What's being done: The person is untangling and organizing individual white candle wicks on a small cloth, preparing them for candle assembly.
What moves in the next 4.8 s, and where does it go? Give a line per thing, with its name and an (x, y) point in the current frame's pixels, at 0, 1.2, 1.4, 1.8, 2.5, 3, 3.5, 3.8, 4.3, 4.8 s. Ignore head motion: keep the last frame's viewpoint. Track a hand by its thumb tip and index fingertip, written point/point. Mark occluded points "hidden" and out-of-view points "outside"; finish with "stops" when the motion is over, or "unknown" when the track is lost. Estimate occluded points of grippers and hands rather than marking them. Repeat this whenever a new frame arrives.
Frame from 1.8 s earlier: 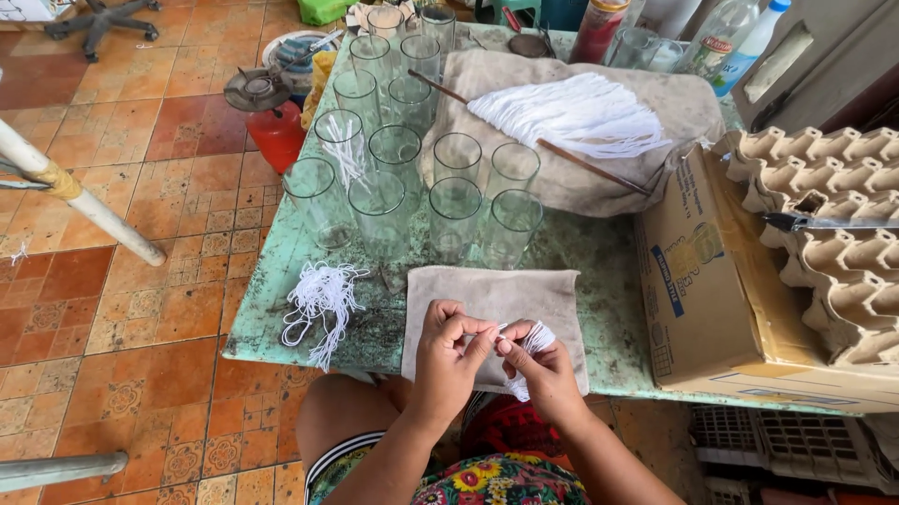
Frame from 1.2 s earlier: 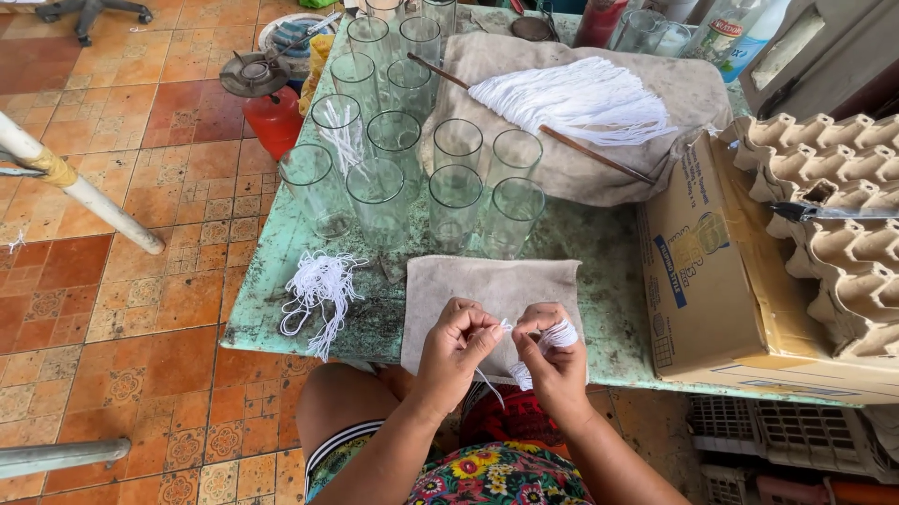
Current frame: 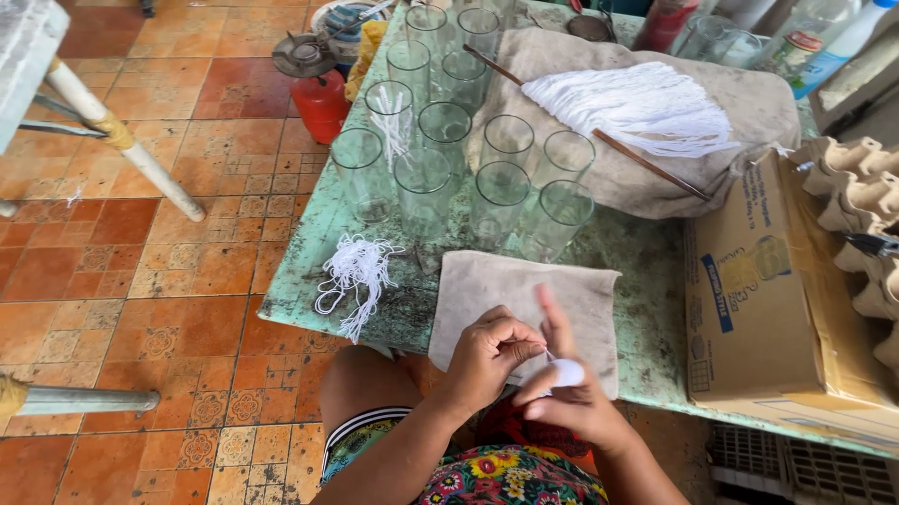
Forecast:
bundle of white wicks: (566, 373) (496, 304) (583, 346) (598, 382) (581, 386) (594, 392) (605, 389) (604, 392) (661, 380) (593, 354)
single white wick: hidden (433, 273) (481, 283) (530, 307) (534, 310) (556, 320) (571, 326) (572, 329) (580, 318) (542, 345)
left hand: (541, 346)/(539, 344) (399, 260)/(400, 259) (389, 258)/(390, 256) (510, 299)/(510, 294) (566, 350)/(563, 346) (490, 312)/(489, 309) (493, 316)/(493, 313) (497, 305)/(498, 303) (467, 298)/(466, 293) (555, 349)/(565, 324)
right hand: (526, 409)/(524, 406) (462, 294)/(459, 295) (577, 314)/(565, 311) (617, 334)/(604, 320) (609, 333)/(605, 320) (649, 348)/(642, 333) (668, 355)/(664, 341) (661, 352)/(654, 339) (688, 348)/(688, 350) (547, 351)/(545, 339)

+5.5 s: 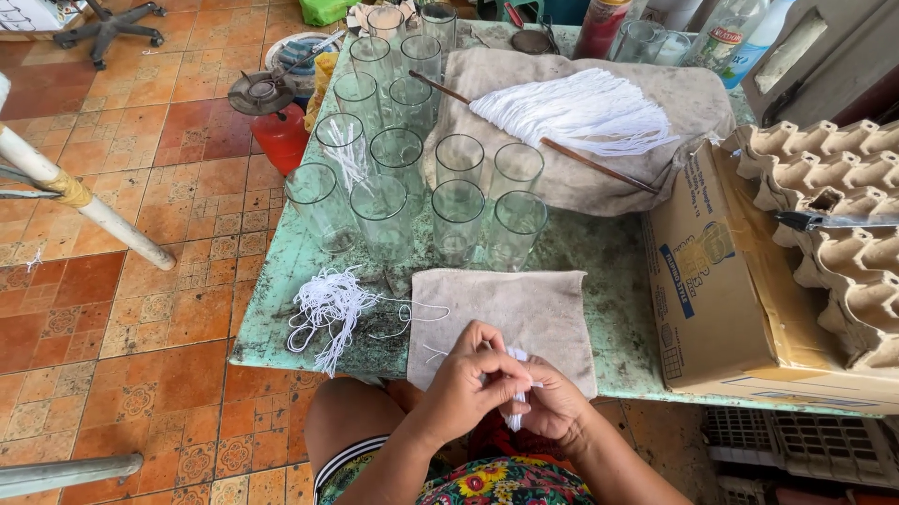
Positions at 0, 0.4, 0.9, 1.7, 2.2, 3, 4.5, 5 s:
bundle of white wicks: (515, 393) (550, 355) (557, 355) (635, 357) (491, 324) (530, 346) (576, 377) (576, 377)
single white wick: (531, 383) (511, 348) (511, 347) (609, 364) hidden hidden hidden hidden
single white wick: (416, 310) (416, 310) (416, 310) (416, 310) (434, 307) (448, 336) (528, 335) (527, 339)
left hand: (525, 382)/(526, 377) (500, 349)/(498, 345) (508, 352)/(502, 357) (414, 326)/(414, 320) (432, 321)/(427, 319) (344, 306)/(350, 296) (445, 338)/(443, 338) (446, 355)/(439, 359)
right hand: (504, 368)/(499, 367) (518, 352)/(515, 354) (519, 351)/(519, 352) (677, 317)/(692, 277) (464, 350)/(460, 299) (518, 319)/(512, 319) (621, 322)/(616, 318) (620, 323)/(615, 320)

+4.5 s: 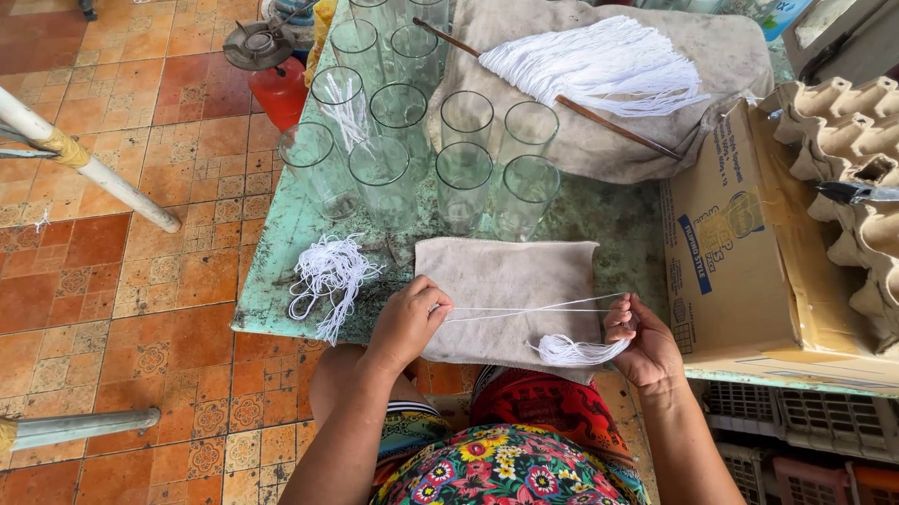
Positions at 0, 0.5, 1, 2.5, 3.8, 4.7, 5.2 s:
bundle of white wicks: (580, 352) (579, 352) (620, 338) (531, 336) (534, 368) (451, 284) (359, 223)
single white wick: (531, 310) (530, 315) (548, 306) (491, 326) (483, 372) hidden hidden
left hand: (446, 311)/(444, 311) (447, 327)/(439, 332) (441, 325)/(437, 329) (481, 329)/(479, 324) (499, 348)/(497, 345) (316, 253)/(315, 249) (330, 261)/(324, 250)
right hand: (629, 297)/(624, 293) (629, 299)/(623, 295) (663, 290)/(662, 291) (502, 333)/(496, 333) (496, 408)/(490, 403) (421, 306)/(416, 293) (360, 236)/(372, 239)

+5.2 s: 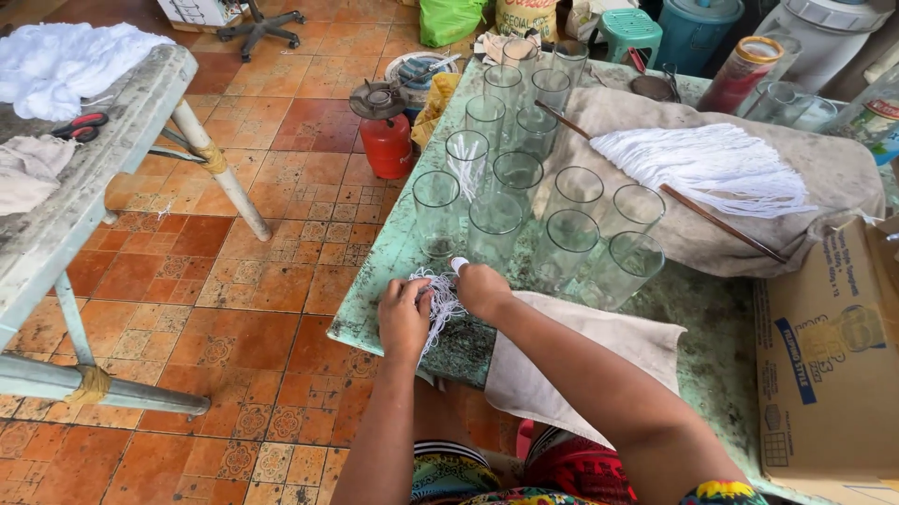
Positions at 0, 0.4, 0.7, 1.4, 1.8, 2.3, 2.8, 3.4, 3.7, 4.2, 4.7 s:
bundle of white wicks: (459, 265) (526, 329) (712, 386) (701, 424) (670, 460) (678, 467) (701, 472) (753, 449) (804, 418) (682, 403) (597, 451)
single white wick: hidden (465, 295) (593, 317) (595, 351) (607, 368) (620, 400) (620, 374) (644, 371) (639, 364) (628, 392) (628, 423)
left hand: (432, 294)/(429, 283) (433, 304)/(425, 286) (433, 305)/(426, 289) (665, 435)/(675, 388) (550, 369)/(551, 367) (563, 388)/(556, 391) (551, 347)/(540, 349) (538, 328)/(541, 331) (528, 330)/(529, 329) (635, 401)/(640, 388) (639, 430)/(649, 429)
right hand: (458, 277)/(467, 282) (481, 300)/(475, 297) (705, 334)/(690, 333) (694, 381)/(678, 382) (673, 409)/(662, 410) (715, 412)/(703, 409) (723, 419)/(714, 414) (761, 415)/(758, 418) (755, 403)/(749, 403) (637, 395)/(637, 391) (614, 398)/(596, 397)

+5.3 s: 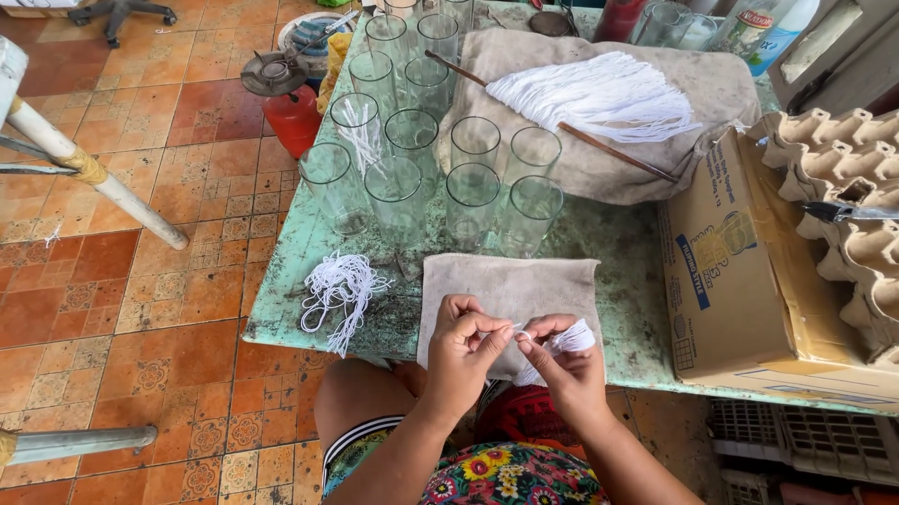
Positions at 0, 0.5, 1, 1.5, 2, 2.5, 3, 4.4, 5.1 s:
bundle of white wicks: (567, 341) (569, 345) (541, 356) (586, 345) (452, 288) (402, 259) (648, 334) (567, 348) (553, 326)
single white wick: (515, 330) (521, 337) (537, 341) (533, 326) hidden hidden hidden hidden hidden
single white wick: hidden hidden hidden hidden hidden hidden (519, 289) (514, 309) (491, 306)
left hand: (508, 330)/(509, 326) (516, 343)/(515, 340) (517, 348)/(520, 342) (476, 337)/(477, 332) (361, 276)/(361, 269) (365, 287)/(362, 268) (344, 283)/(345, 263) (461, 339)/(463, 334) (429, 286)/(427, 285)
right hand: (523, 344)/(532, 332) (533, 339)/(526, 341) (562, 330)/(559, 345) (622, 321)/(625, 298) (426, 307)/(421, 299) (385, 279)/(385, 274) (677, 292)/(680, 297) (514, 351)/(513, 345) (532, 342)/(526, 326)

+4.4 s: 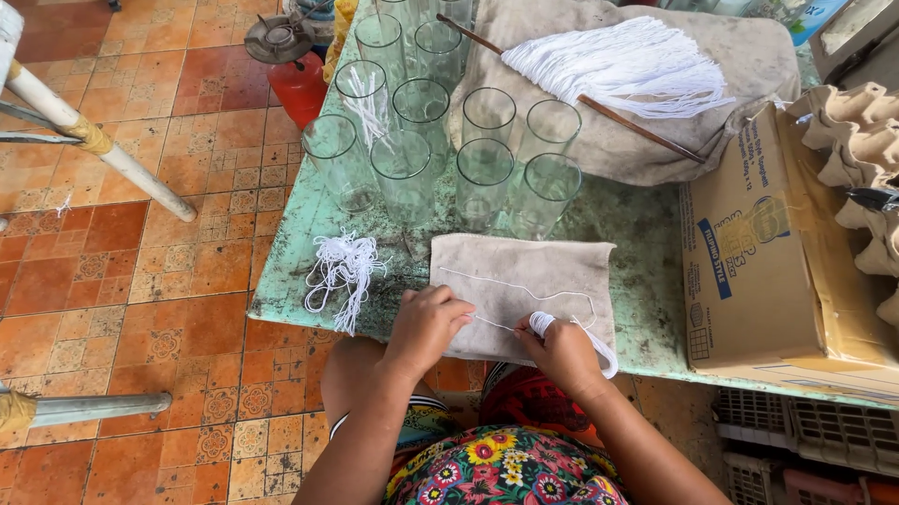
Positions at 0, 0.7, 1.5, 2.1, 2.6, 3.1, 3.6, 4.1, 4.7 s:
bundle of white wicks: (576, 334) (562, 312) (686, 309) (576, 346) (588, 356) (535, 366) (570, 336) (572, 335) (536, 370)
single white wick: (523, 293) (499, 289) (541, 279) (517, 326) (531, 328) (551, 350) (529, 326) (527, 326) (526, 350)
left hand: (468, 322)/(469, 317) (435, 266)/(433, 265) (422, 280)/(420, 277) (533, 324)/(555, 306) (535, 332)/(536, 322) (549, 359)/(551, 353) (515, 328)/(516, 324) (524, 333)/(520, 332) (527, 338)/(528, 334)
right hand: (521, 336)/(520, 329) (540, 328)/(534, 311) (664, 296)/(664, 267) (536, 335)/(536, 307) (547, 327)/(553, 306) (526, 339)/(511, 342) (536, 333)/(532, 335) (533, 330)/(534, 336) (498, 412)/(503, 409)

